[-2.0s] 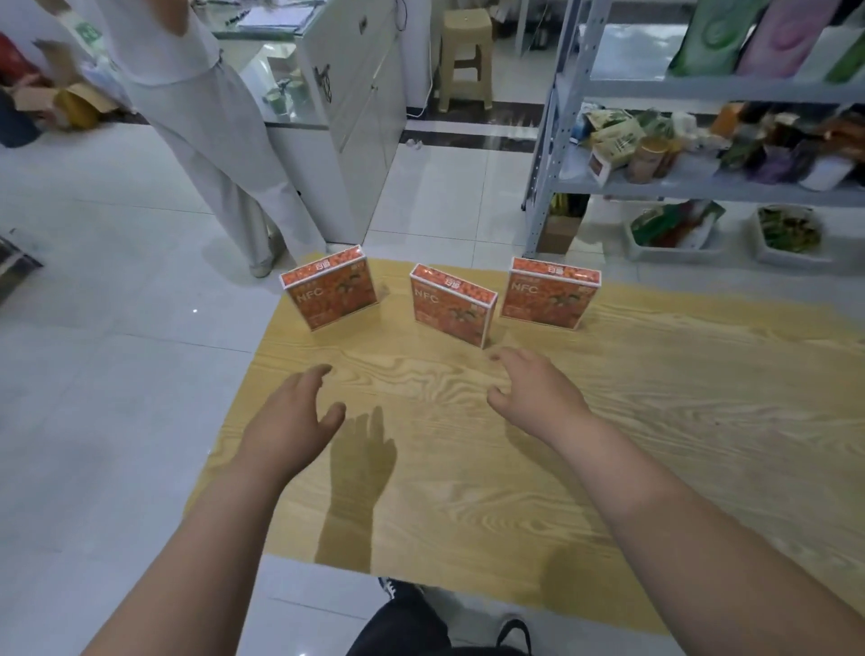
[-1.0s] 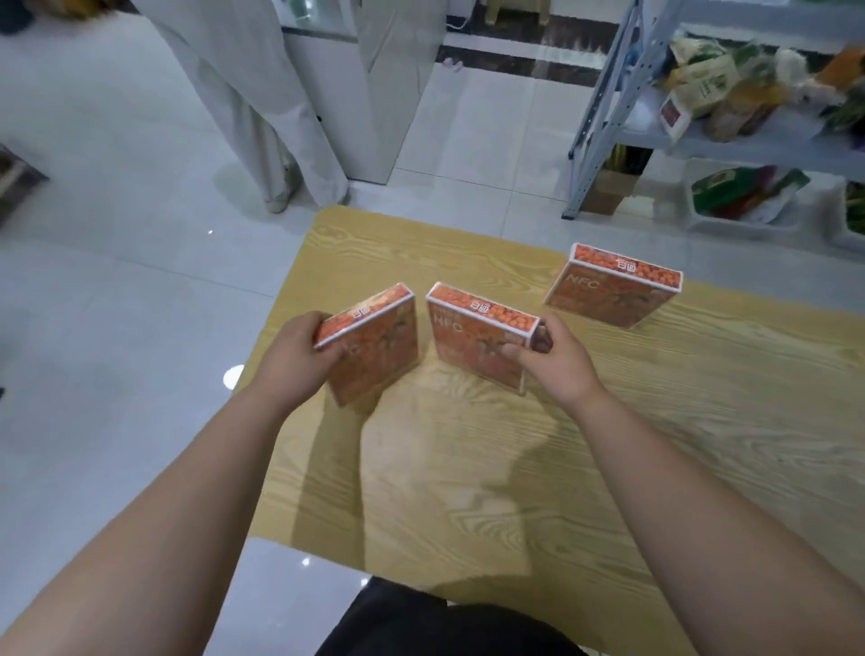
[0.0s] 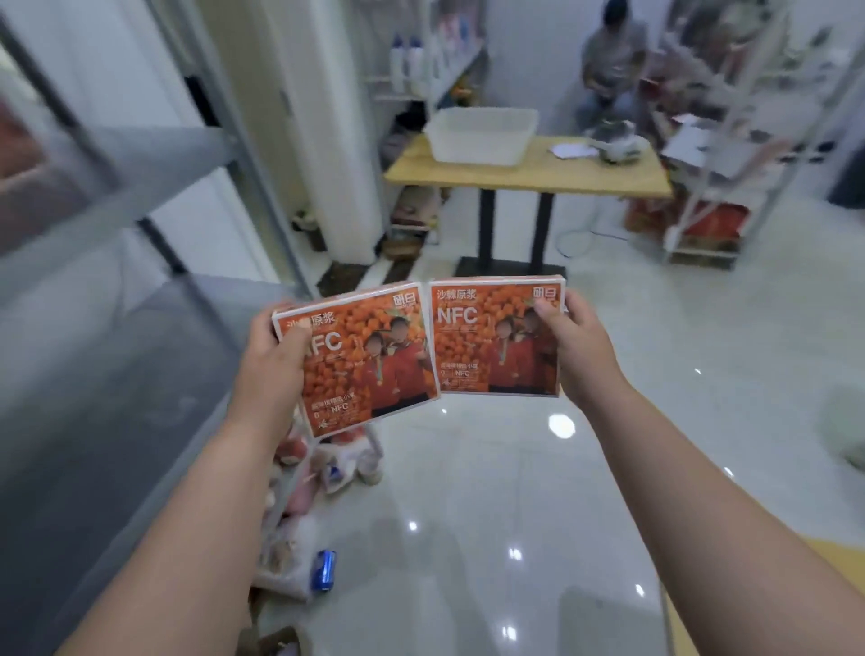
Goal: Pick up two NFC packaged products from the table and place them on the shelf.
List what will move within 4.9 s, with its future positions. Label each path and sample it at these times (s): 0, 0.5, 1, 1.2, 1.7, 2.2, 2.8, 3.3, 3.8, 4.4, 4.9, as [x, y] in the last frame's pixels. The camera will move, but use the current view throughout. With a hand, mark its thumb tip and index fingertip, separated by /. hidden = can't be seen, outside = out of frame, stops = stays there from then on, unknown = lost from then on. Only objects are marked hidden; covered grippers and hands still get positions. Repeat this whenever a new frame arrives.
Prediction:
orange NFC juice box: [359, 358] [99, 201] outside outside outside outside outside outside outside outside outside
orange NFC juice box: [496, 337] [266, 172] [93, 104] [65, 104] [17, 109] [0, 127] outside outside outside outside outside
left hand: [305, 322]/[304, 301] outside outside outside outside outside outside outside outside [4, 157]/outside [262, 298]/[250, 274]
right hand: [537, 301]/[532, 296] [284, 116]/[277, 114] [102, 31]/[90, 31] [67, 33]/[60, 32] [18, 43]/[2, 39] [3, 61]/outside outside outside outside [74, 136]/[20, 103] [292, 293]/[275, 281]

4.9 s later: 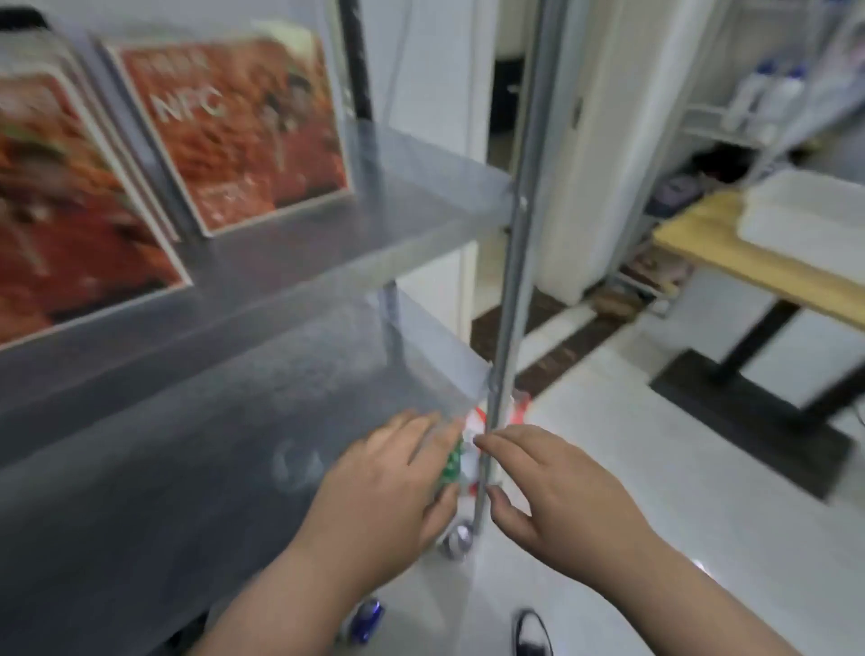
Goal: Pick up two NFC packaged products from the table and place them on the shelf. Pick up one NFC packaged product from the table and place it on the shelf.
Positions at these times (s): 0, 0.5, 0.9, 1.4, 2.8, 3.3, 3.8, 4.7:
orange NFC juice box: hidden hidden hidden hidden hidden hidden outside [507, 458]
left hand: [451, 488]/[454, 427] outside outside unknown
right hand: [496, 494]/[481, 449] outside outside unknown

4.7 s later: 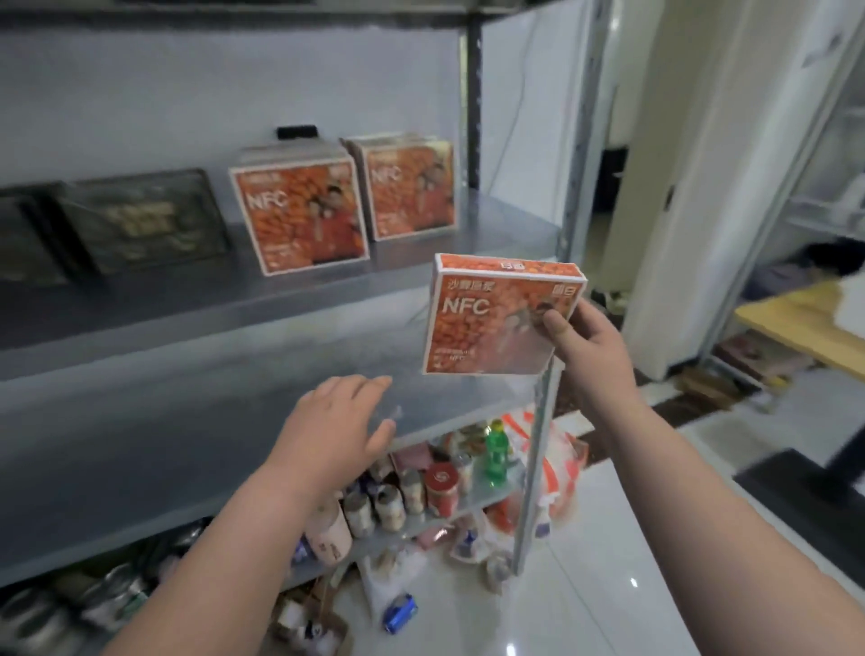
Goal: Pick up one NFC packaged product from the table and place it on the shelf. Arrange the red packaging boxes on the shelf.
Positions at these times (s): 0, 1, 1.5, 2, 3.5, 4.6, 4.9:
orange NFC juice box: [499, 317] [433, 197] [430, 196] [434, 190] hidden hidden hidden
left hand: [391, 417]/[385, 376] [373, 297]/[363, 272] [373, 303]/[361, 275] [361, 323]/[343, 279] outside outside outside
right hand: [547, 314]/[542, 295] [464, 175]/[456, 174] [459, 173]/[459, 177] [420, 301]/[413, 259] outside outside outside

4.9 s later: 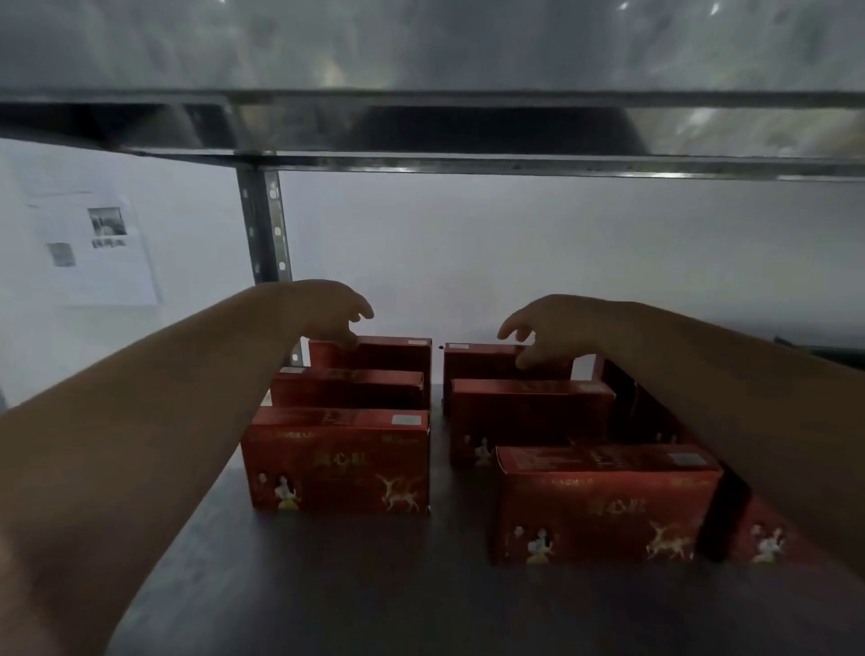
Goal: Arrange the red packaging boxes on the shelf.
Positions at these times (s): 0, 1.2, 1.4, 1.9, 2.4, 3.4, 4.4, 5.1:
red box with gold deer: [604, 505] [604, 505] [604, 505] [604, 505] [604, 505] [604, 505] [600, 508] [526, 453]
red box with gold deer: [531, 417] [531, 417] [531, 417] [526, 415] [514, 404] [519, 405] [513, 383] [513, 383]
left hand: [355, 343]/[371, 313] [337, 347]/[360, 324] [367, 334]/[378, 321] [338, 398]/[358, 370] [351, 389]/[366, 361] [347, 386]/[366, 356] [383, 465]/[387, 388] [348, 470]/[365, 399]
right hand: [517, 363]/[499, 336] [513, 359]/[496, 334] [498, 341]/[488, 321] [522, 407]/[498, 377] [511, 395]/[490, 368] [514, 392]/[493, 364] [546, 514]/[524, 422] [488, 459]/[480, 385]

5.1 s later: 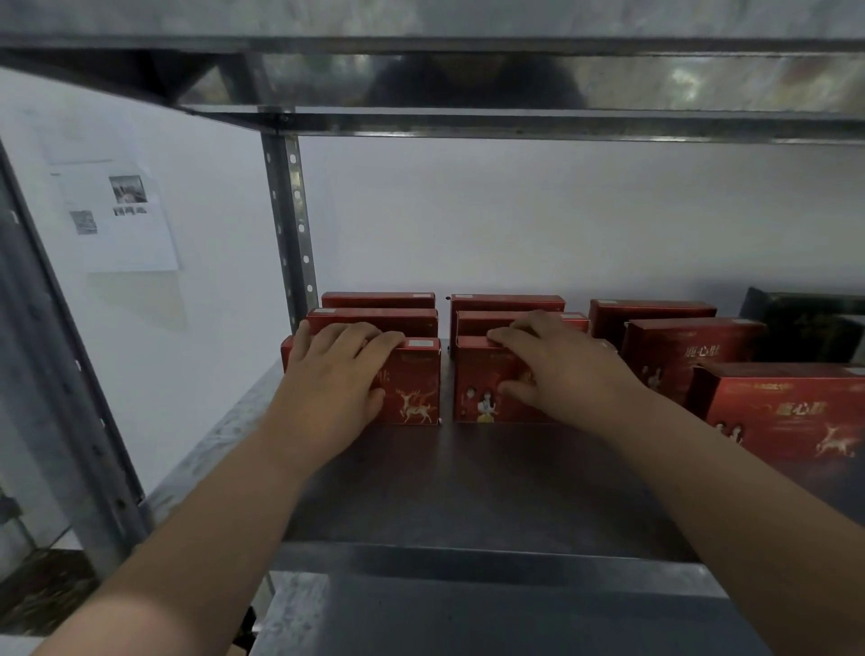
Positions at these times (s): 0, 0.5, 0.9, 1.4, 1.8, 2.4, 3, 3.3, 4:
red box with gold deer: [530, 381] [524, 378] [524, 378] [528, 378] [532, 376] [532, 378] [552, 375] stops
red box with gold deer: [689, 350] [689, 350] [689, 350] [689, 350] [689, 350] [689, 350] [689, 350] [689, 350] [720, 343]
red box with gold deer: [649, 312] [649, 312] [649, 312] [649, 312] [649, 312] [649, 312] [649, 312] [649, 312] [704, 305]
left hand: [377, 394]/[391, 334] [375, 392]/[379, 329] [371, 398]/[378, 334] [374, 398]/[380, 333] [376, 396]/[380, 333] [384, 386]/[383, 323] [692, 504]/[661, 462] [721, 383]/[702, 354] [639, 335]/[621, 314]
right hand: [499, 381]/[491, 321] [500, 390]/[495, 333] [505, 394]/[497, 332] [508, 391]/[500, 330] [511, 392]/[505, 331] [523, 386]/[516, 328] [731, 410]/[710, 358] [753, 307]/[724, 290] [688, 316]/[665, 303]

